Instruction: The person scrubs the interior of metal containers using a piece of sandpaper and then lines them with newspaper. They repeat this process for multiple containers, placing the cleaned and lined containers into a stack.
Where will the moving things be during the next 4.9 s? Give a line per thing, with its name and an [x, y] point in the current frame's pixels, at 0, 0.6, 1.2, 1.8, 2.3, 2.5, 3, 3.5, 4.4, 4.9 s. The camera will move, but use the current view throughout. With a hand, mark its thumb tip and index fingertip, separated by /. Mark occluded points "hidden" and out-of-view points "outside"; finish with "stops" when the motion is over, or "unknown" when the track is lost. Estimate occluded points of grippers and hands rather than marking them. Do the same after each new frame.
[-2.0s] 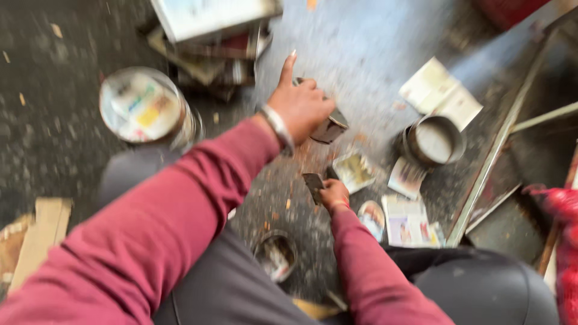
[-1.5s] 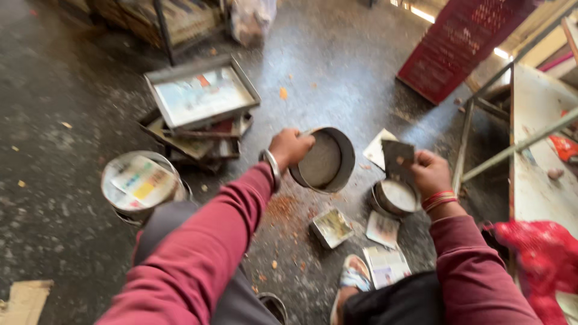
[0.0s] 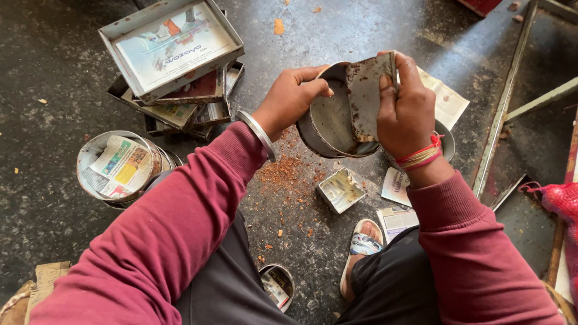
round metal cake tin: [336, 110] [337, 116] [338, 112] [340, 114] [335, 109] [336, 111] [332, 105] [316, 94] [323, 89] [319, 113]
flat rusty metal scraper: [370, 97] [372, 102] [375, 105] [371, 99] [365, 102] [372, 98] [356, 106] [317, 100] [333, 89] [314, 108]
left hand: [325, 89]/[340, 76] [323, 91]/[337, 86] [323, 89]/[333, 70] [327, 90]/[337, 74] [323, 87]/[332, 74] [324, 90]/[332, 74] [334, 88]/[302, 67] [318, 80]/[295, 51] [323, 65]/[317, 46] [321, 78]/[330, 67]
right hand: [386, 74]/[384, 55] [386, 77]/[383, 57] [388, 83]/[385, 62] [385, 76]/[385, 54] [380, 80]/[377, 58] [384, 72]/[384, 51] [371, 77]/[375, 66] [327, 86]/[330, 82] [346, 69]/[354, 61] [320, 87]/[330, 72]

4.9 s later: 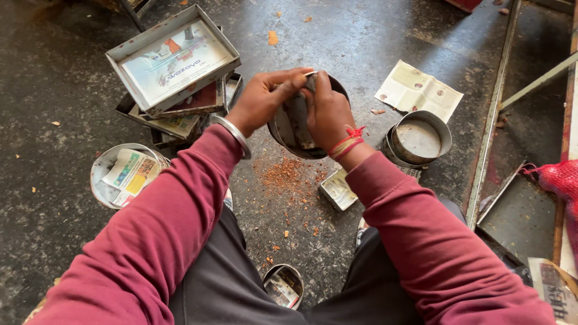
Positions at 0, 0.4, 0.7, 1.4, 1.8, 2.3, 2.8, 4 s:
round metal cake tin: [305, 117] [323, 86] [319, 96] [312, 103] [316, 100] [313, 124] [316, 118] [308, 107]
flat rusty metal scraper: [302, 113] [325, 85] [308, 91] [302, 87] [304, 82] [301, 125] [299, 127] [370, 80]
left hand: [303, 83]/[313, 73] [303, 82]/[307, 50] [287, 75]/[302, 58] [270, 49]/[302, 71] [270, 51]/[303, 69] [279, 55]/[312, 74] [263, 49]/[297, 33] [300, 86]/[281, 25]
right hand: [305, 92]/[314, 78] [330, 54]/[340, 45] [309, 99]/[320, 71] [311, 94]/[323, 81] [311, 92]/[322, 76] [299, 119]/[312, 102] [305, 121]/[308, 111] [388, 52]/[386, 69]

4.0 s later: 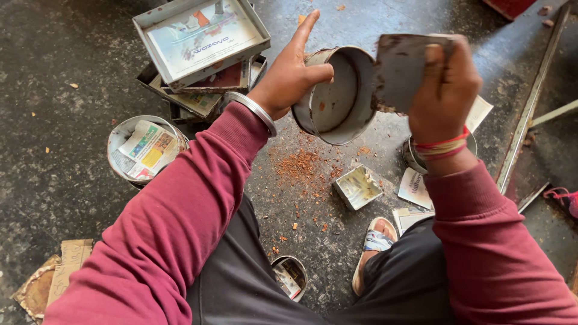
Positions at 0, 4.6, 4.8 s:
round metal cake tin: [336, 96] [325, 129] [325, 129]
flat rusty metal scraper: [408, 74] [312, 243] [312, 243]
left hand: [332, 72]/[320, 4] [343, 110]/[345, 64] [341, 112]/[347, 64]
right hand: [434, 45]/[428, 63] [374, 156]/[367, 158] [372, 155]/[367, 159]

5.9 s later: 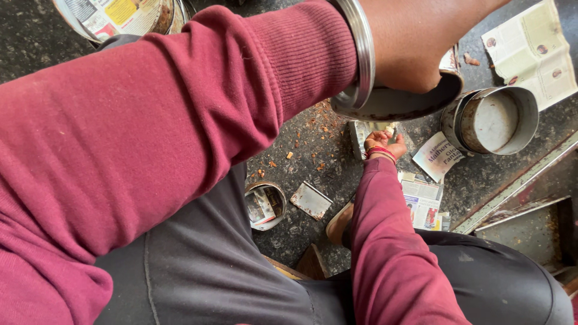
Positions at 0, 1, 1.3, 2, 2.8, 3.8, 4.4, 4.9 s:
round metal cake tin: [405, 90] [443, 8] [442, 23] [463, 36] [450, 48] [458, 45] [451, 37] [449, 30]
left hand: [457, 78]/outside outside outside outside outside outside outside outside
right hand: [403, 134]/[392, 134] [516, 120]/[551, 90] [555, 71]/outside [455, 73]/[446, 28] [438, 85]/[442, 25] [491, 57]/outside [462, 79]/[460, 29] [421, 104]/[413, 85]

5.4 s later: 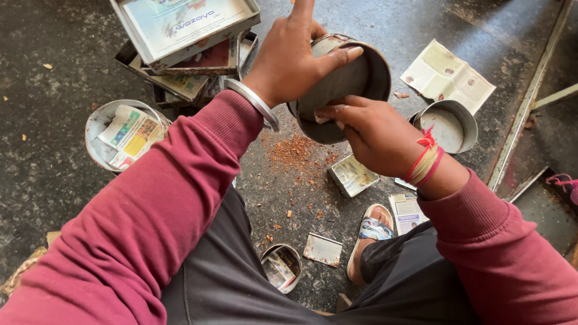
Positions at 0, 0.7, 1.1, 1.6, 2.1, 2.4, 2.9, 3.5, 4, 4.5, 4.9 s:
round metal cake tin: [340, 89] [344, 85] [342, 89] [353, 89] [324, 106] [336, 97] [315, 117] [363, 42] [333, 77] [343, 64] [340, 73]
left hand: [354, 52]/[324, 2] [351, 66]/[339, 1] [351, 77]/[353, 0] [356, 65]/[342, 13] [336, 79]/[339, 9] [340, 70]/[344, 3] [331, 94]/[363, 19] [328, 25]/[333, 23] [319, 54]/[324, 31] [342, 52]/[324, 28] [343, 61]/[326, 37]
right hand: [343, 123]/[319, 112] [330, 158]/[328, 149] [308, 166]/[312, 131] [294, 132]/[297, 112] [328, 139]/[330, 121] [290, 156]/[296, 130] [313, 168]/[320, 146] [331, 96]/[328, 90] [310, 142]/[316, 123] [291, 131]/[298, 96] [304, 144]/[317, 120]

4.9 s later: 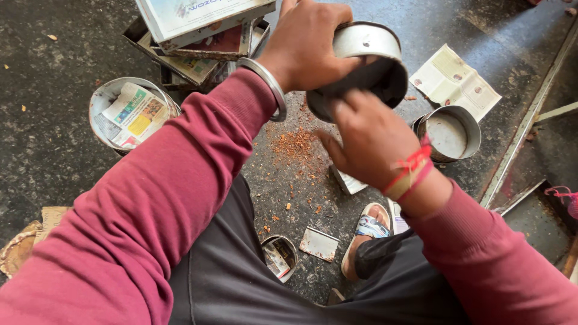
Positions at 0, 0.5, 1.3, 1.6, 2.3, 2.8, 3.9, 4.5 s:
round metal cake tin: [358, 72] [345, 73] [388, 17] [341, 69] [327, 96] [340, 86] [389, 33] [330, 78]
left hand: [362, 60]/[347, 34] [348, 55]/[332, 34] [368, 27]/outside [339, 45]/outside [334, 69]/outside [351, 69]/outside [378, 39]/outside [326, 59]/outside
right hand: [317, 140]/[331, 117] [314, 174]/[326, 155] [334, 89]/[333, 77] [312, 137]/[316, 116] [305, 162]/[309, 137] [294, 155]/[299, 114] [339, 80]/[341, 70] [308, 147]/[309, 119]

